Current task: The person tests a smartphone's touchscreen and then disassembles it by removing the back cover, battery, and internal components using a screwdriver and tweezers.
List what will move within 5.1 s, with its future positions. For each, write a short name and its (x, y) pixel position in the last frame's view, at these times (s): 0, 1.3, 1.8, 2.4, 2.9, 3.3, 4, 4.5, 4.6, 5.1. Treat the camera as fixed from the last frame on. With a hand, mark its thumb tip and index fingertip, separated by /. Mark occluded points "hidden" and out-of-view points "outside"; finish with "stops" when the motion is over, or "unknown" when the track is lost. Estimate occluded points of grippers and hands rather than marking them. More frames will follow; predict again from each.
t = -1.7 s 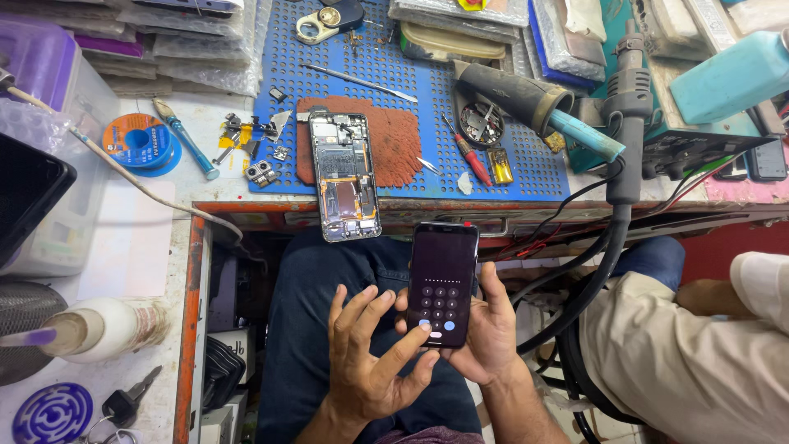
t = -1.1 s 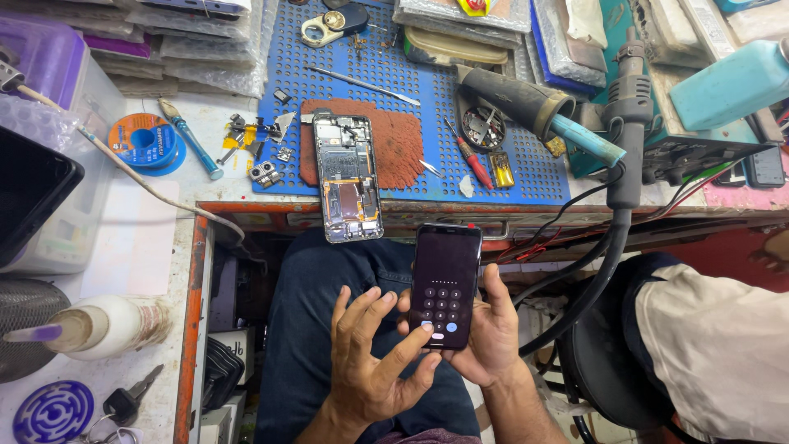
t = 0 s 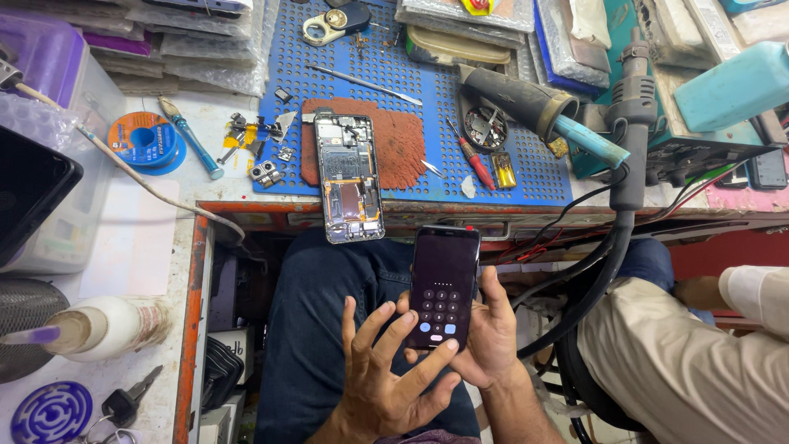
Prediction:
black smartphone with a red tab: (443, 289) (436, 305) (409, 354) (377, 223) (416, 214) (412, 212) stops
left hand: (459, 380)/(450, 349) (411, 373)/(374, 300) (362, 376)/(426, 334) (314, 226)/(404, 205) (352, 197)/(439, 189) (350, 194)/(434, 188) (341, 196)/(426, 193) (342, 196)/(427, 191) (342, 196)/(427, 189) (348, 199)/(430, 195)
right hand: (498, 268)/(420, 275) (489, 281)/(406, 294) (460, 314)/(388, 344) (456, 344)/(470, 281) (493, 235)/(528, 126) (442, 270)/(427, 211) (445, 317)/(424, 284) (449, 303)/(430, 262) (450, 305)/(431, 264) (441, 296)/(426, 254)

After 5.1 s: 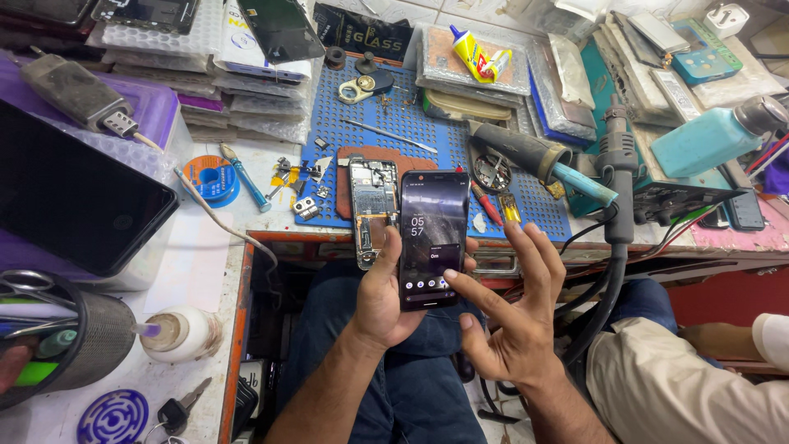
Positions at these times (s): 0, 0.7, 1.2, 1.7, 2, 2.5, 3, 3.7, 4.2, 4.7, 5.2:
right hand: (464, 311)/(450, 273) (466, 306)/(467, 256) (451, 316)/(439, 270) (434, 300)/(425, 252) (434, 299)/(425, 251) (429, 335)/(415, 289) (457, 311)/(453, 261) (440, 297)/(430, 244) (447, 268)/(444, 206) (464, 283)/(463, 220) (461, 255)/(459, 195)

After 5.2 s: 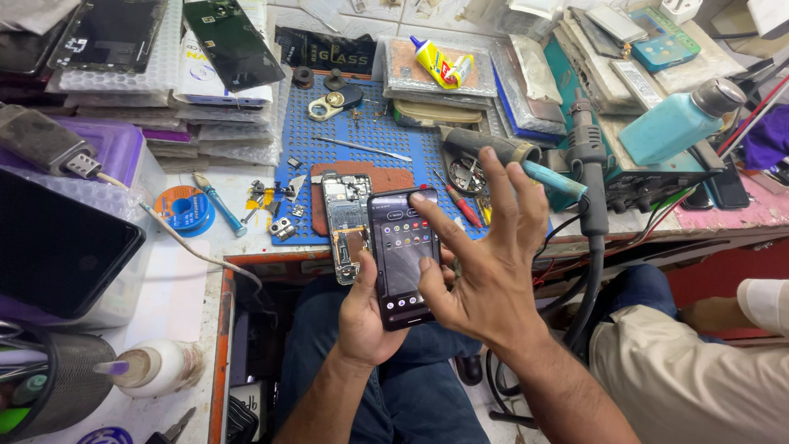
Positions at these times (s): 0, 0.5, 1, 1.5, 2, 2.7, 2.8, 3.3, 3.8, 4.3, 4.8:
black smartphone with a red tab: (407, 258) (393, 250) (409, 259) (415, 260) (419, 269) (424, 274) (420, 274) (420, 271) (418, 273) (425, 277) (433, 285)
left hand: (360, 251)/(426, 242) (344, 247)/(416, 230) (349, 249)/(422, 250) (348, 247)/(433, 243) (350, 251)/(439, 247) (352, 259)/(445, 260) (351, 255)/(443, 256) (350, 254)/(442, 253) (346, 257)/(439, 258) (355, 259)/(457, 281) (357, 264)/(462, 282)
right hand: (426, 262)/(416, 204) (436, 329)/(424, 280) (402, 336)/(384, 284) (421, 325)/(391, 279) (440, 333)/(410, 285) (466, 298)/(448, 249) (469, 296)/(448, 253) (466, 334)/(443, 295) (451, 376)/(422, 338) (432, 343)/(407, 302) (448, 287)/(425, 242)

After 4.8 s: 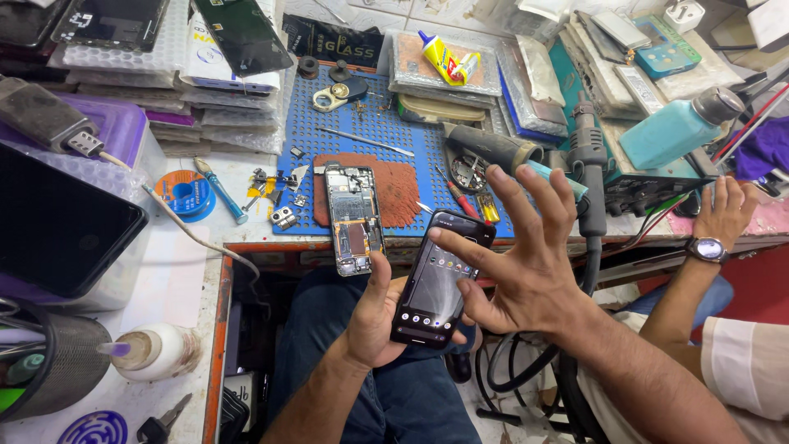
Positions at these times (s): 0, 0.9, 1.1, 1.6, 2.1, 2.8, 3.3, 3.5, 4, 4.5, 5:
black smartphone with a red tab: (440, 280) (438, 276) (440, 277) (437, 277) (439, 278) (438, 276) (425, 266) (426, 268) (421, 265) stops
left hand: (366, 254)/(469, 279) (366, 253)/(466, 271) (367, 256)/(461, 271) (366, 256)/(464, 269) (371, 264)/(468, 277) (372, 261)/(464, 271) (364, 265)/(450, 259) (362, 271)/(446, 256) (358, 266)/(446, 253) stops
right hand: (457, 281)/(437, 236) (465, 364)/(441, 327) (469, 330)/(452, 293) (515, 311)/(508, 258) (485, 291)/(486, 229) (473, 321)/(465, 265) (471, 314)/(485, 255) (432, 327)/(437, 267) (436, 326)/(452, 265) (440, 314)/(469, 248) (446, 305)/(488, 242)

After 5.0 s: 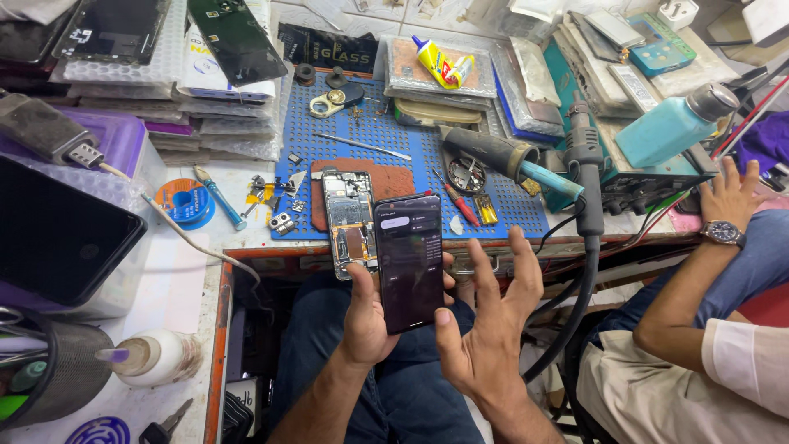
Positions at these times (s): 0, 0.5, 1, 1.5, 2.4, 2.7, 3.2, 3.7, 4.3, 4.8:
black smartphone with a red tab: (411, 263) (409, 265) (409, 257) (405, 261) (398, 258) stops
left hand: (347, 266)/(434, 249) (345, 269)/(434, 251) (346, 263)/(426, 242) (346, 265)/(419, 241) (333, 274)/(420, 242) (335, 272)/(430, 248) (336, 279)/(416, 242) (335, 278)/(416, 241) (328, 271)/(416, 238) (332, 273)/(422, 245)
right hand: (437, 304)/(475, 239) (408, 347)/(405, 292) (418, 315)/(430, 253) (406, 289)/(422, 226) (397, 365)/(402, 306) (391, 325)/(396, 264) (387, 287)/(398, 221) (407, 301)/(417, 242) (402, 367)/(404, 308) (404, 365)/(409, 307)

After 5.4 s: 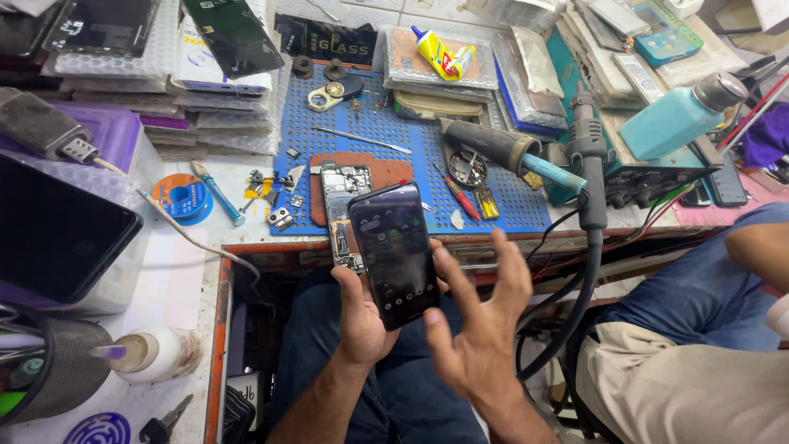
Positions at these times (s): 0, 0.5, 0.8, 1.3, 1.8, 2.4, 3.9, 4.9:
black smartphone with a red tab: (394, 255) (397, 251) (406, 253) (421, 258) (404, 268) (407, 267) (431, 260) (429, 258)
left hand: (330, 270)/(417, 238) (352, 258)/(416, 233) (401, 278)/(420, 233) (369, 253)/(413, 224) (359, 257)/(424, 238) (355, 249)/(424, 236) (425, 285)/(392, 216) (415, 291)/(397, 218)
right hand: (428, 310)/(442, 255) (400, 340)/(438, 278) (406, 336)/(438, 272) (477, 300)/(413, 291) (461, 305)/(457, 299) (432, 300)/(431, 285) (454, 275)/(469, 234) (453, 284)/(470, 226)

